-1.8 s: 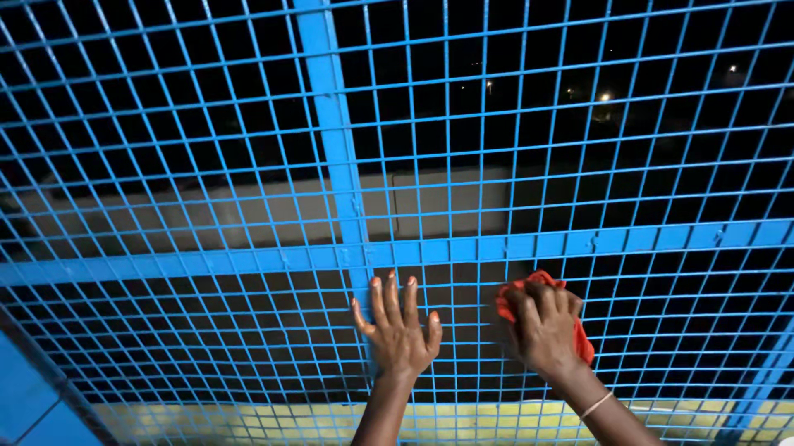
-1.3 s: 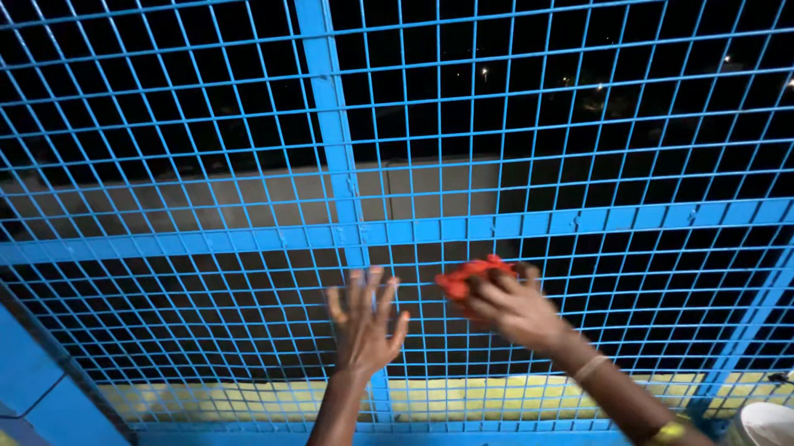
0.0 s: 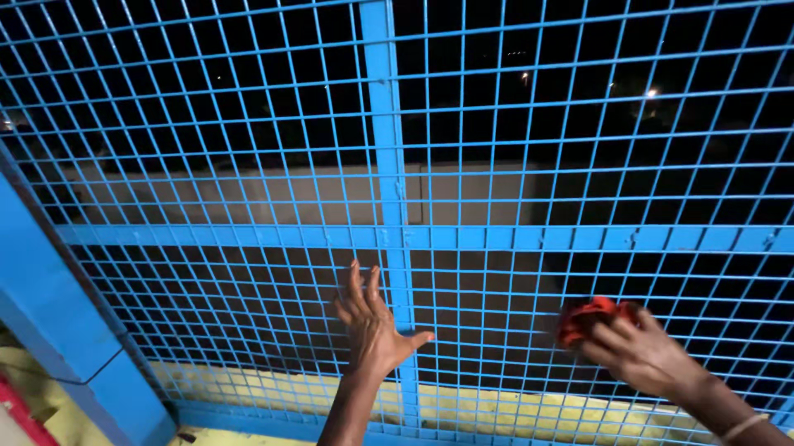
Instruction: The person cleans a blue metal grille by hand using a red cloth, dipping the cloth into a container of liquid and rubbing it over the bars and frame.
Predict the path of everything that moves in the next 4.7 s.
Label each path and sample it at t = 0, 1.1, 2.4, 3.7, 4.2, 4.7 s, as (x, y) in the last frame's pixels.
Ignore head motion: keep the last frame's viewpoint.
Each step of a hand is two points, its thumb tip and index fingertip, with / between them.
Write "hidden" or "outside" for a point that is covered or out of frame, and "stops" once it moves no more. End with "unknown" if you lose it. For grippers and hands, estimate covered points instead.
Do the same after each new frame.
red cloth: (593, 322) (538, 283) (688, 274) (728, 279) outside hidden
left hand: (432, 336)/(371, 267) (417, 327)/(376, 262) (617, 277)/(613, 230) (595, 272)/(592, 232) (620, 290)/(614, 248) outside
right hand: (607, 353)/(569, 341) (575, 308)/(516, 303) (681, 303)/(677, 277) (713, 290)/(735, 273) (793, 372)/outside outside

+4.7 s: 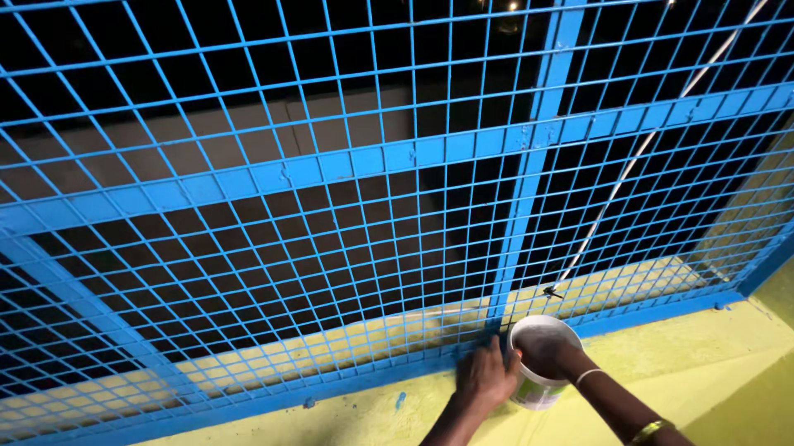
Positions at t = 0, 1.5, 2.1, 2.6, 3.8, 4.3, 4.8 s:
red cloth: hidden (557, 319) (534, 330) hidden (522, 335) (545, 316) (532, 313)
left hand: (517, 353)/(491, 333) (546, 338)/(539, 299) (537, 343)/(540, 306) (517, 346)/(517, 338) (522, 343)/(515, 338) (545, 328)/(524, 311) (534, 314)/(523, 317)
right hand: (524, 364)/(515, 348) (599, 318)/(570, 282) (529, 355)/(521, 335) (515, 371)/(509, 329) (527, 339)/(516, 314) (539, 345)/(530, 307) (524, 335)/(529, 318)

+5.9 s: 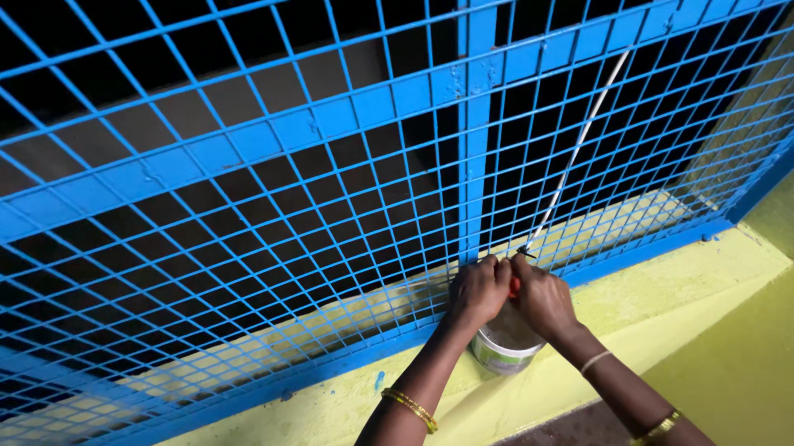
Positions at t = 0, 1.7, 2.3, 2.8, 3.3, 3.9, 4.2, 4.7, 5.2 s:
red cloth: (515, 285) outside outside outside outside outside outside outside outside
left hand: (509, 267)/(498, 270) outside outside outside outside outside outside outside outside
right hand: (508, 289)/(516, 267) (43, 137)/outside outside outside outside outside outside outside outside

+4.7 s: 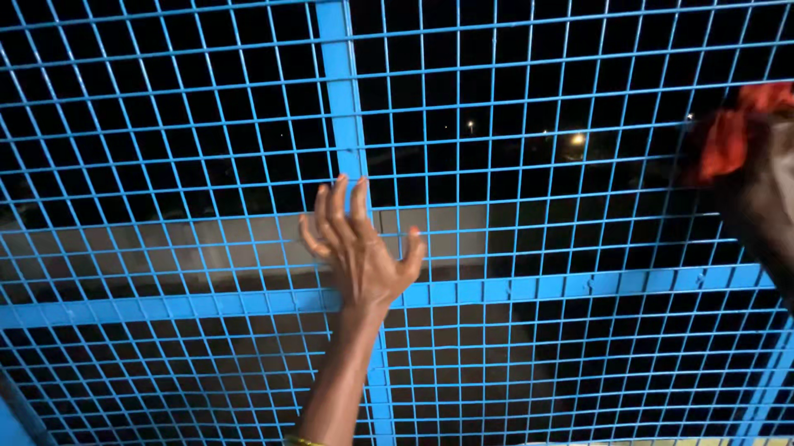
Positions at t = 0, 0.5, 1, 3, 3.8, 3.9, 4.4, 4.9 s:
red cloth: (738, 136) (502, 139) (538, 136) hidden hidden hidden outside hidden
left hand: (416, 226)/(359, 177) (452, 230)/(392, 170) (419, 226)/(360, 177) (498, 249)/(470, 168) (475, 251)/(442, 175) (477, 250)/(446, 170) (444, 250)/(390, 166) (500, 238)/(468, 181)
right hand: (694, 152)/(707, 122) (491, 148)/(517, 125) (531, 160)/(544, 103) (627, 27)/outside unknown

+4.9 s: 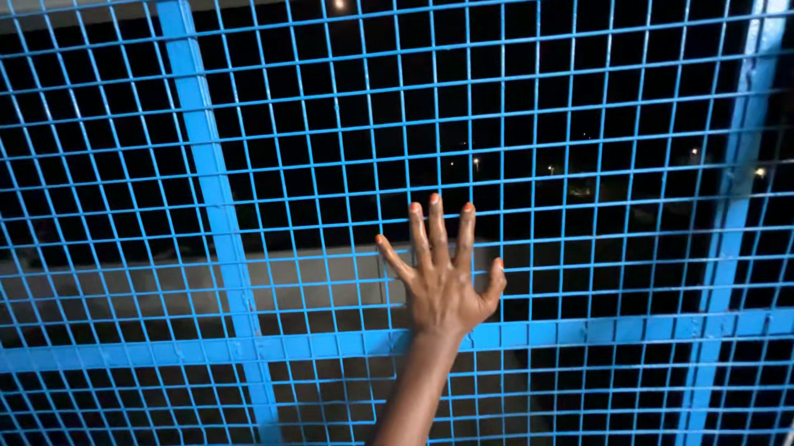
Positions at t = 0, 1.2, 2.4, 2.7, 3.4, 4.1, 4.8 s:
red cloth: hidden outside outside (581, 299) (714, 302) (505, 303) (745, 290)
left hand: (497, 259)/(468, 203) (480, 268)/(439, 225) (471, 286)/(454, 239) (490, 301)/(470, 251) (387, 307)/(357, 274) (413, 312)/(380, 274) (404, 329)/(371, 286)
right hand: (729, 79)/(757, 49) outside outside (568, 311)/(576, 288) (712, 332)/(717, 281) (494, 329)/(491, 286) (736, 298)/(730, 284)

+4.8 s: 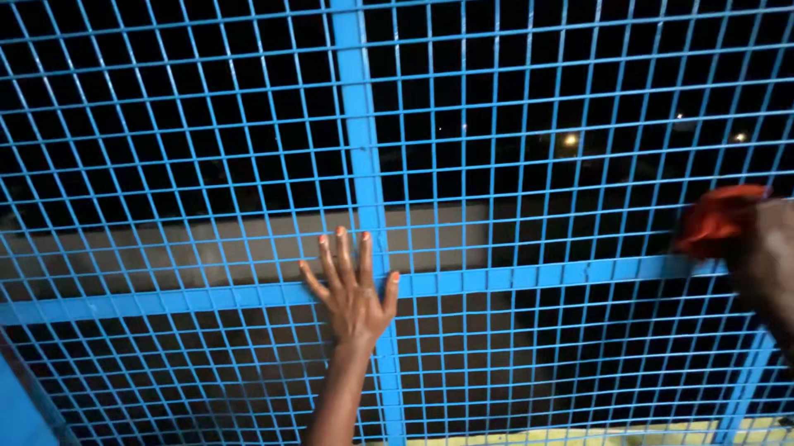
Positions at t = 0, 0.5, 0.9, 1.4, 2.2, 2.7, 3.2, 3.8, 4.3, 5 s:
red cloth: (720, 223) (445, 252) (452, 345) (444, 411) (595, 348) (446, 357) (685, 351) (467, 390) (633, 353) (494, 329)
left hand: (396, 271)/(363, 232) (413, 282)/(393, 245) (416, 297)/(411, 255) (437, 308)/(410, 266) (429, 320)/(421, 285) (432, 322)/(431, 292) (416, 318)/(417, 286) (435, 319)/(431, 288) (408, 324)/(401, 294) (480, 328)/(453, 290)
right hand: (710, 231)/(706, 218) (432, 274)/(423, 250) (439, 372)/(426, 345) (456, 436)/(437, 428) (596, 357)/(608, 327) (449, 374)/(447, 347) (716, 340)/(690, 324) (469, 411)/(461, 390) (637, 351)/(618, 344) (492, 354)/(488, 328)

